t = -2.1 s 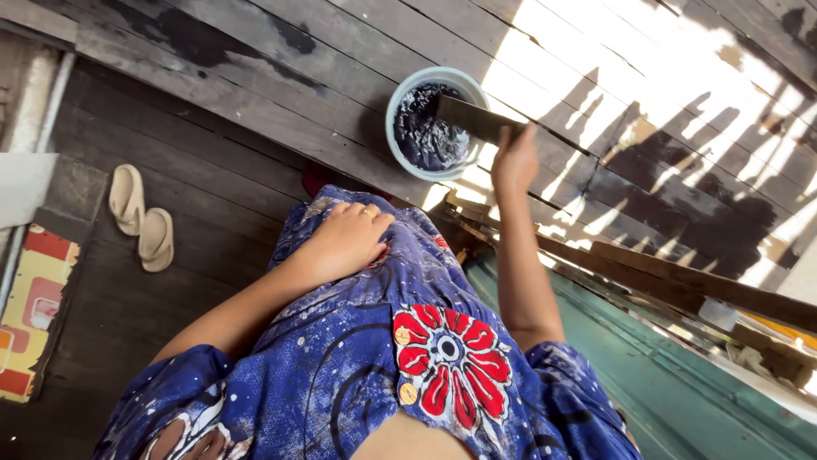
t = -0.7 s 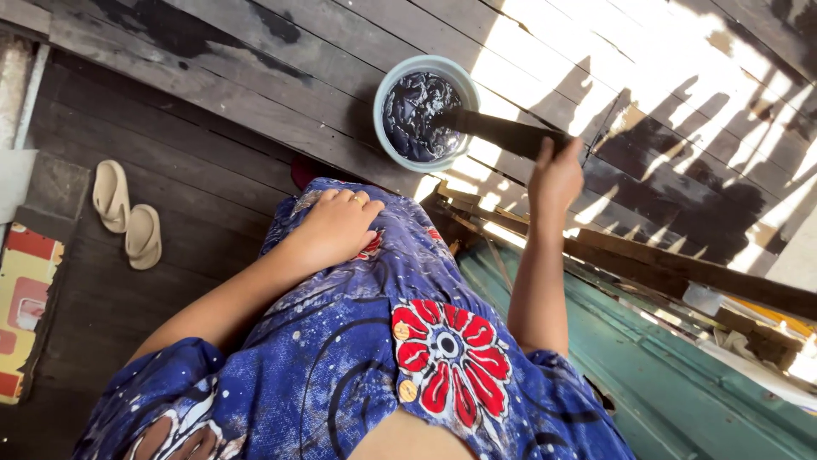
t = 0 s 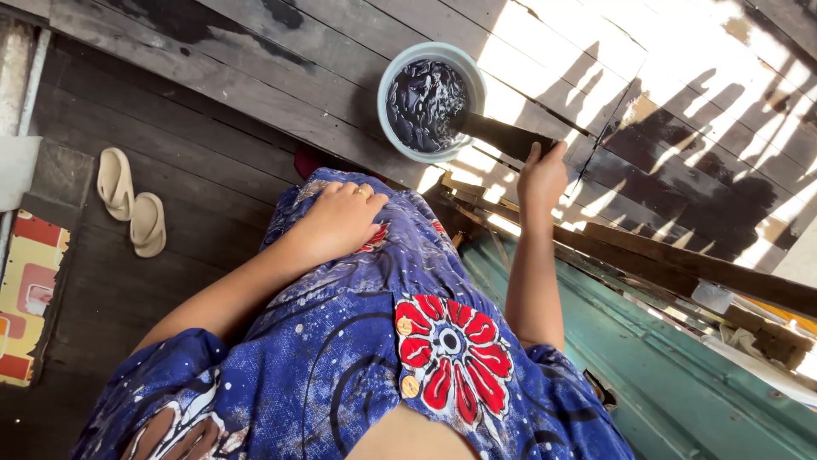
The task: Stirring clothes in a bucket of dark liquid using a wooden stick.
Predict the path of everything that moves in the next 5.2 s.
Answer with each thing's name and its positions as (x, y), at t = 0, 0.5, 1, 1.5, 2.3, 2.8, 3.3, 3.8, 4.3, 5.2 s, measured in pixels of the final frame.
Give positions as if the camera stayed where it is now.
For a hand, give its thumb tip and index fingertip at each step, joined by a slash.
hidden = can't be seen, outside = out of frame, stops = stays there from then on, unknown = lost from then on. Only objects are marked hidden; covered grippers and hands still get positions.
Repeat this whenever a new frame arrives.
flat dark wooden stick: (506, 137) (508, 142) (499, 146) (478, 146) (463, 145) (444, 131) (435, 117) (437, 101) (465, 98) (502, 97)
right hand: (537, 144)/(553, 149) (544, 142)/(560, 146) (539, 145)/(553, 149) (506, 149)/(524, 152) (492, 146)/(507, 151) (476, 135)/(493, 138) (461, 124)/(475, 126) (462, 107)/(475, 107) (499, 100)/(509, 105) (534, 93)/(547, 97)

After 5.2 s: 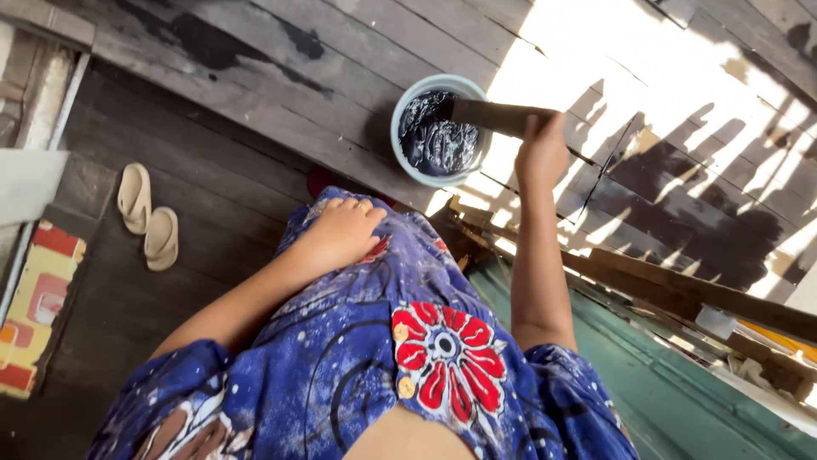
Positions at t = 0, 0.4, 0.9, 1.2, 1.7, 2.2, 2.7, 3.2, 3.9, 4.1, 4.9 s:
flat dark wooden stick: (503, 119) (499, 126) (523, 132) (513, 138) (517, 144) (506, 157) (500, 157) (474, 139) (455, 141) (442, 143) (429, 154)
dark wet clothes: (437, 133) (437, 135) (437, 132) (433, 129) (435, 131) (429, 129) (425, 129) (424, 124) (412, 125) stops
right hand: (534, 116)/(546, 120) (524, 126)/(537, 129) (564, 131)/(578, 135) (548, 137)/(563, 140) (548, 144)/(563, 149) (531, 153)/(546, 166) (538, 153)/(551, 161) (504, 134)/(516, 140) (483, 139)/(497, 145) (467, 142)/(482, 152) (456, 157)/(470, 164)

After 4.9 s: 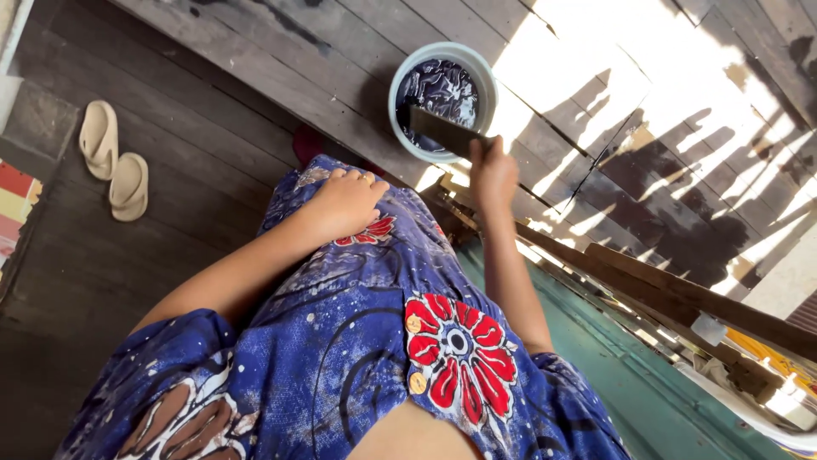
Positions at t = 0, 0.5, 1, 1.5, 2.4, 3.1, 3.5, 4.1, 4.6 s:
flat dark wooden stick: (448, 134) (423, 111) (449, 110) (483, 118) (514, 131) (512, 166) (510, 180) (488, 173) (499, 175)
dark wet clothes: (437, 98) (426, 91) (436, 132) (431, 122) (451, 113) (460, 115) (464, 113) (459, 111) (470, 118)
left hand: (376, 215)/(383, 187) (455, 220)/(487, 175) (413, 184)/(435, 132) (356, 204)/(367, 170) (355, 197)/(369, 168) (356, 194)/(371, 164) (359, 194)/(375, 165) (369, 193)/(385, 167) (354, 190)/(369, 164)
right hand: (476, 141)/(489, 150) (450, 114)/(463, 114) (477, 109)/(489, 112) (518, 119)/(532, 128) (546, 143)/(553, 151) (543, 179)/(556, 188) (543, 192)/(563, 200) (517, 190)/(523, 200) (536, 184)/(544, 192)

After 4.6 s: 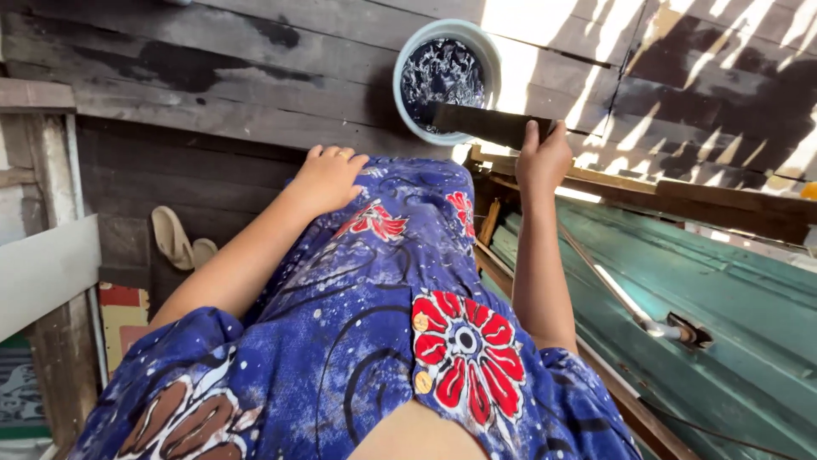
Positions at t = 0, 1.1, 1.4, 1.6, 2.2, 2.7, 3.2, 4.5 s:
flat dark wooden stick: (493, 126) (488, 85) (470, 82) (507, 76) (504, 62) (517, 61) (525, 64) (514, 102)
dark wet clothes: (442, 82) (438, 93) (441, 100) (438, 98) (443, 91) (446, 86) (444, 87) (437, 88)
right hand: (533, 120)/(547, 125) (532, 77)/(542, 84) (503, 80)/(514, 87) (547, 66)/(559, 70) (549, 52)/(560, 55) (557, 59)/(571, 65) (552, 54)/(561, 59) (556, 95)/(571, 100)

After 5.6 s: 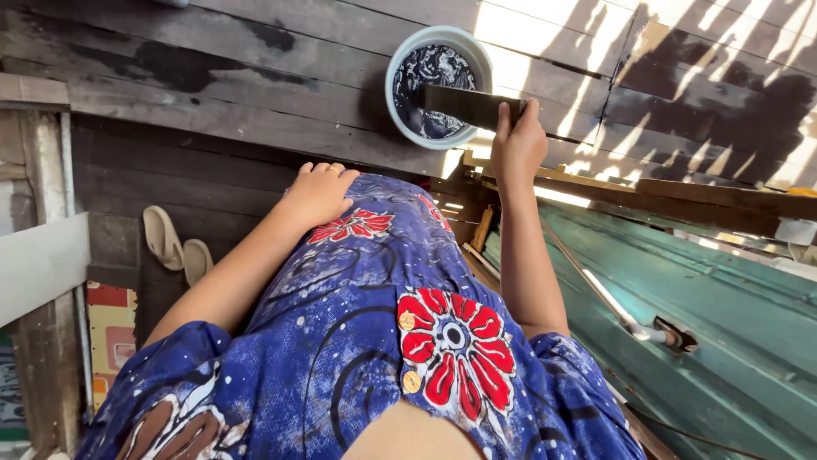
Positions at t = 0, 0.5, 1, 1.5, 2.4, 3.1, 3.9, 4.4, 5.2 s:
flat dark wooden stick: (474, 109) (452, 108) (452, 124) (447, 116) (482, 92) (494, 86) (489, 83) (493, 73) (494, 98)
dark wet clothes: (433, 88) (433, 80) (426, 81) (425, 77) (438, 94) (434, 95) (430, 86) (407, 72) (422, 76)
right hand: (502, 102)/(517, 112) (480, 110)/(495, 117) (478, 120)/(493, 127) (477, 118)/(492, 125) (514, 88)/(525, 96) (535, 87)/(550, 92) (523, 87)/(534, 97) (526, 68)/(539, 75) (524, 95)/(538, 100)

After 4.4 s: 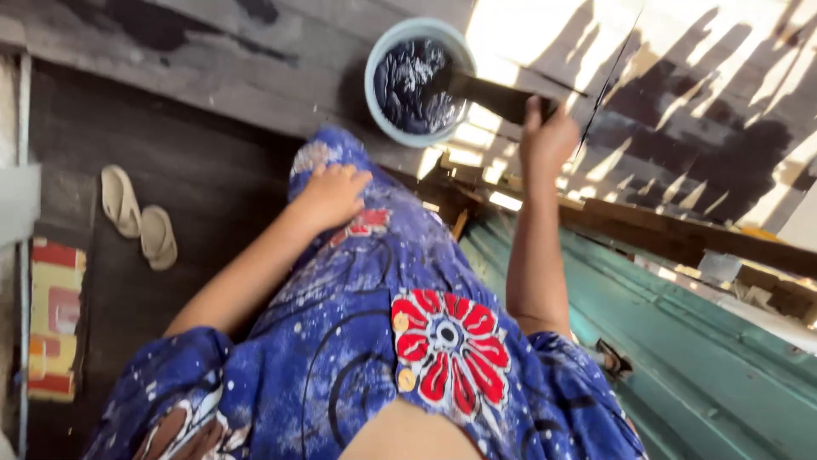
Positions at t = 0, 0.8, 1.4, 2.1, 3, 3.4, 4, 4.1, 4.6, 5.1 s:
flat dark wooden stick: (500, 100) (498, 124) (470, 154) (479, 147) (464, 139) (460, 137) (460, 117) (462, 118) (469, 91) (456, 96)
dark wet clothes: (417, 87) (432, 94) (432, 105) (419, 101) (424, 97) (421, 99) (419, 96) (419, 102) (421, 111) (423, 115)
right hand: (532, 101)/(543, 108) (527, 126)/(539, 132) (493, 155)/(509, 162) (510, 145)/(521, 155) (492, 139)/(505, 151) (485, 130)/(497, 138) (495, 116)/(504, 126) (496, 111)/(506, 121) (503, 84)/(510, 92) (483, 92)/(494, 102)

